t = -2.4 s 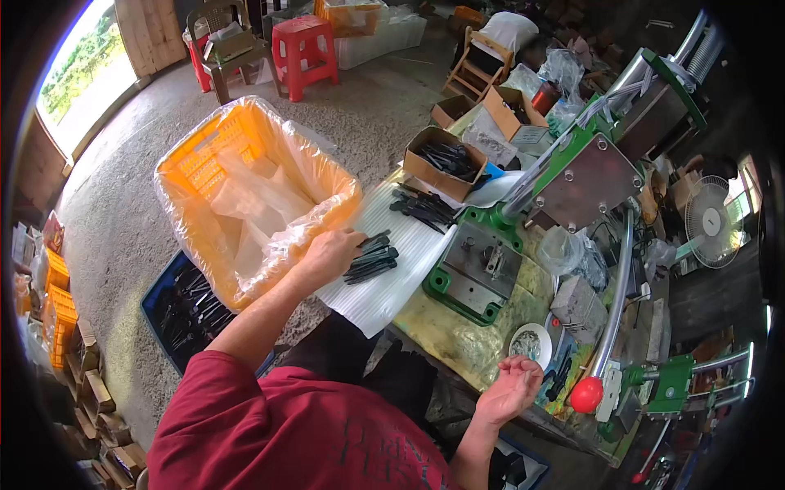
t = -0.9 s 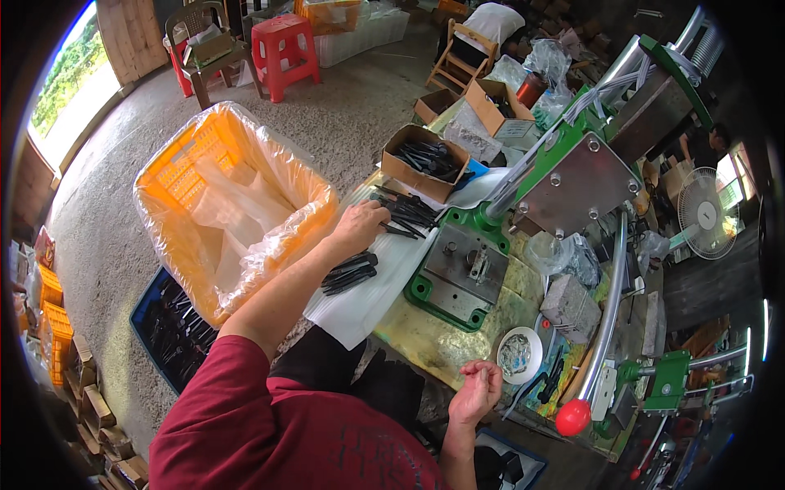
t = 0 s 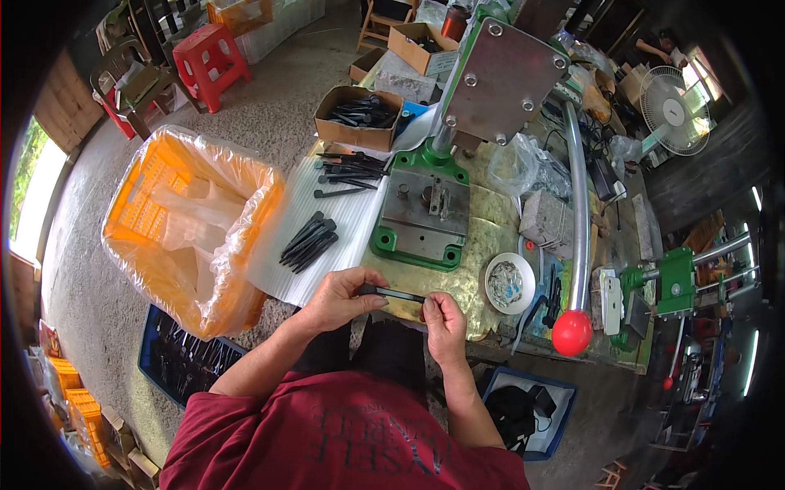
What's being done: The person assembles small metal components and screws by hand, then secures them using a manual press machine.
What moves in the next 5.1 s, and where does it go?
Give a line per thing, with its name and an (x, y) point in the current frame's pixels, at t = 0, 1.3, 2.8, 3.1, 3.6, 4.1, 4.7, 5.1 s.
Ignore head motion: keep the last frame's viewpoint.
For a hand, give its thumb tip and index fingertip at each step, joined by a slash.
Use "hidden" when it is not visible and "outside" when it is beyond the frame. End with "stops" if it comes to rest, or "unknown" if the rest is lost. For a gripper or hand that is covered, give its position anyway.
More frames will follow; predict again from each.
black plastic strip with rounded end: (390, 293) (374, 291) hidden (377, 297) (380, 298) (380, 299) (381, 300) (392, 298)
right hand: (427, 300)/(424, 302) (524, 290)/(527, 288) (524, 285)/(522, 279) (521, 285)/(521, 282) (525, 282)/(525, 282) (514, 283)/(515, 281) (521, 281)/(522, 277) (519, 282)/(526, 278)

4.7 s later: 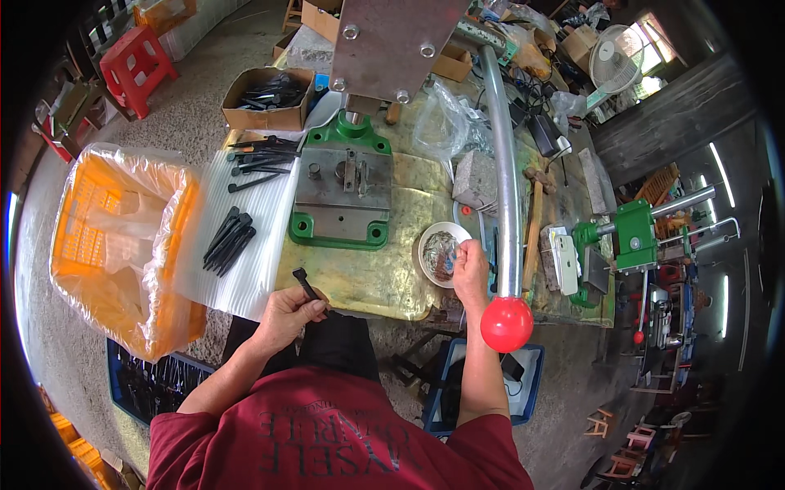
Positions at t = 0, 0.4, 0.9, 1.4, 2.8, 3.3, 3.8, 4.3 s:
black plastic strip with rounded end: (310, 292) (321, 287) (335, 267) (328, 274) (320, 266) (314, 253) (319, 160) (338, 153)
left hand: (322, 302)/(326, 303) (330, 296)/(336, 298) (345, 278)/(354, 275) (333, 280)/(343, 277) (328, 270)/(336, 268) (323, 257)/(331, 256) (329, 164)/(331, 163) (340, 156)/(340, 153)
right hand: (461, 250)/(462, 245) (459, 252)/(466, 246) (385, 292)/(395, 280) (365, 300)/(380, 289) (362, 287)/(378, 277) (362, 274)/(375, 268) (373, 290)/(382, 281) (373, 295)/(379, 287)

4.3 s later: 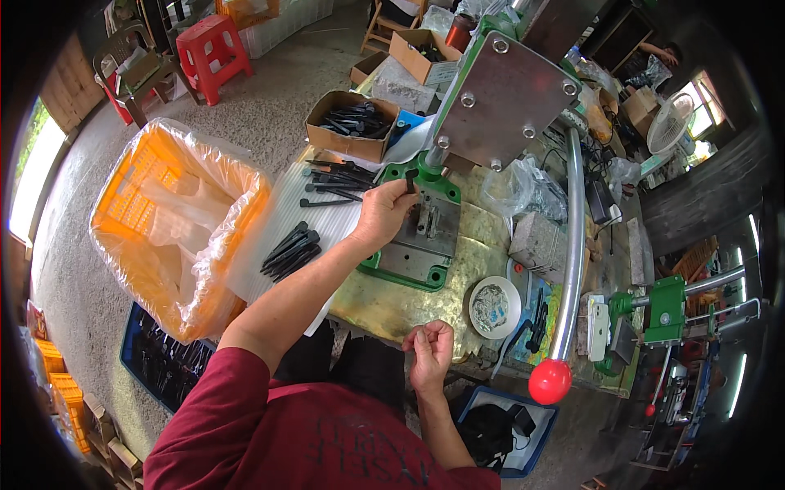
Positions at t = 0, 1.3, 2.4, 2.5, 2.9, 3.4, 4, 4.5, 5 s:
black plastic strip with rounded end: (412, 192) (429, 192) (433, 193) (432, 194) (431, 196) (433, 194) (386, 181) (326, 198) hidden
press lever with red knob: (574, 257) (583, 256) (540, 228) (560, 234) (563, 225) (555, 233) (573, 255) (578, 245) (581, 245)
left hand: (414, 196)/(414, 193) (426, 202)/(424, 194) (424, 204)/(424, 194) (426, 204)/(427, 193) (426, 204)/(426, 193) (428, 202)/(426, 195) (396, 189)/(398, 194) (335, 201)/(341, 202) (296, 265)/(291, 255)
right hand: (420, 331)/(427, 325) (565, 411)/(566, 365) (472, 328)/(480, 330) (499, 357)/(504, 351) (502, 366)/(519, 369) (489, 350)/(497, 356) (552, 404)/(551, 366) (567, 370)/(580, 340) (512, 337)/(504, 327)

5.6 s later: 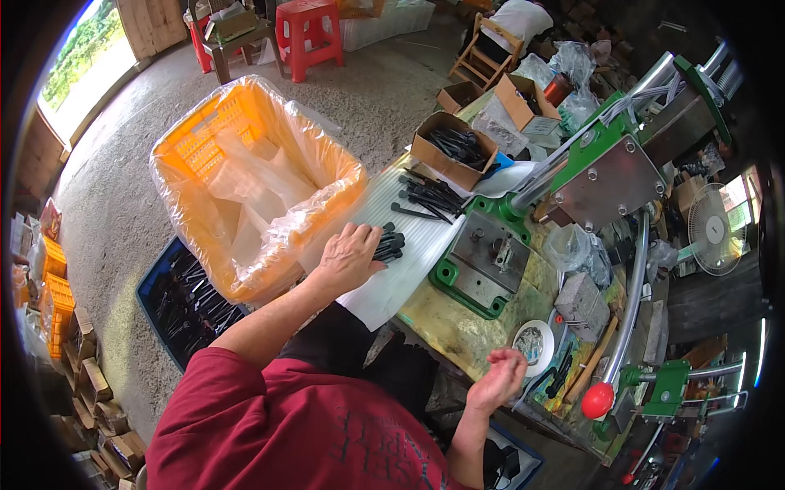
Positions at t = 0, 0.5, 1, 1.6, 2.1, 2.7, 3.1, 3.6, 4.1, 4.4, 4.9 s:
bundle of black plastic strips: (385, 246) (385, 240) (388, 242) (390, 245) (381, 230) (373, 216) (362, 226) (351, 235) (348, 231) (341, 223) (301, 225)
left hand: (382, 262)/(379, 235) (379, 260)/(378, 237) (381, 249)/(382, 231) (381, 249)/(383, 232) (376, 243)/(374, 224) (386, 231)/(385, 213) (392, 245)/(386, 228) (387, 252)/(383, 224) (385, 246)/(381, 225) (379, 231)/(373, 223) (352, 218)/(346, 211)
right hand: (516, 357)/(508, 351) (449, 319)/(451, 317) (448, 319)/(450, 318) (447, 319)/(450, 318) (447, 318)/(450, 317) (433, 266)/(436, 255) (391, 218)/(388, 203) (384, 224)/(380, 214) (381, 230)/(390, 204) (374, 258)/(390, 229) (375, 265)/(385, 236)

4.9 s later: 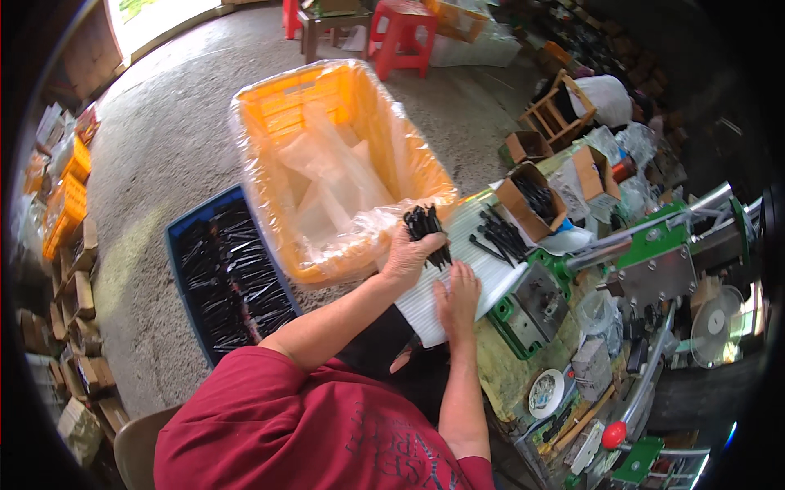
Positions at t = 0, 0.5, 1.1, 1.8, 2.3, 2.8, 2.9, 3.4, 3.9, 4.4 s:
bundle of black plastic strips: (427, 233) (325, 261) (210, 239) (220, 284) (218, 294) (219, 300) stops
left hand: (444, 237)/(440, 228) (340, 263)/(339, 248) (224, 243)/(219, 237) (223, 290)/(220, 279) (222, 302)/(220, 290) (227, 309)/(219, 288) (227, 310)/(218, 288) (226, 314)/(216, 288) (242, 309)/(243, 290) (238, 306)/(237, 293)
right hand: (438, 283)/(455, 260) (447, 278)/(460, 260) (453, 277)/(466, 260) stops

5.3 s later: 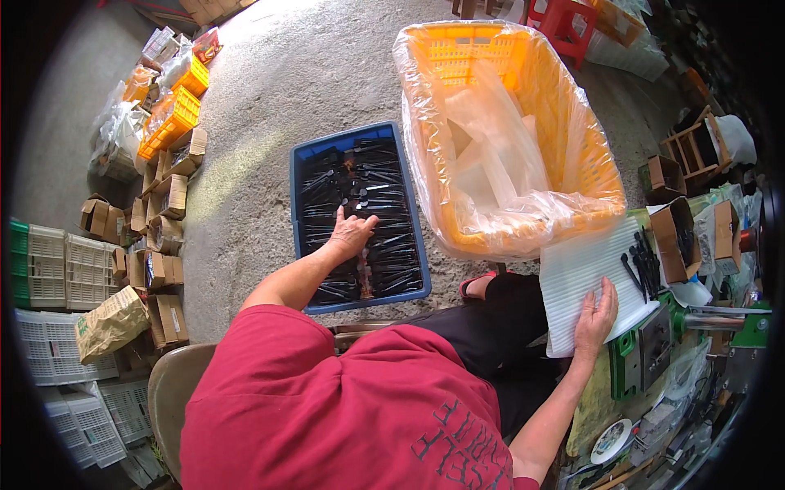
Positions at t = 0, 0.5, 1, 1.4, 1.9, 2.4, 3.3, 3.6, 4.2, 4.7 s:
black plastic strip with rounded end: (632, 273) (632, 273) (632, 273) (632, 273) (632, 273) (628, 276) (578, 390) (582, 393) (578, 386) (580, 378)
left hand: (369, 232)/(372, 222) (358, 233)/(362, 229) (383, 252)/(390, 250) (525, 309)/(540, 305) (618, 262)/(622, 256) (620, 267)/(621, 260) (577, 382)/(585, 379) (592, 386)/(596, 378) (574, 402)/(571, 401) (573, 395)/(572, 394)
right hand: (592, 291)/(607, 278) (586, 293)/(601, 279) (605, 293)/(608, 284) (612, 349)/(605, 341) (574, 412)/(568, 404) (572, 410)/(565, 403) (571, 408)/(571, 404) (571, 408)/(570, 403) (567, 407)/(566, 402) (573, 419)/(574, 416)

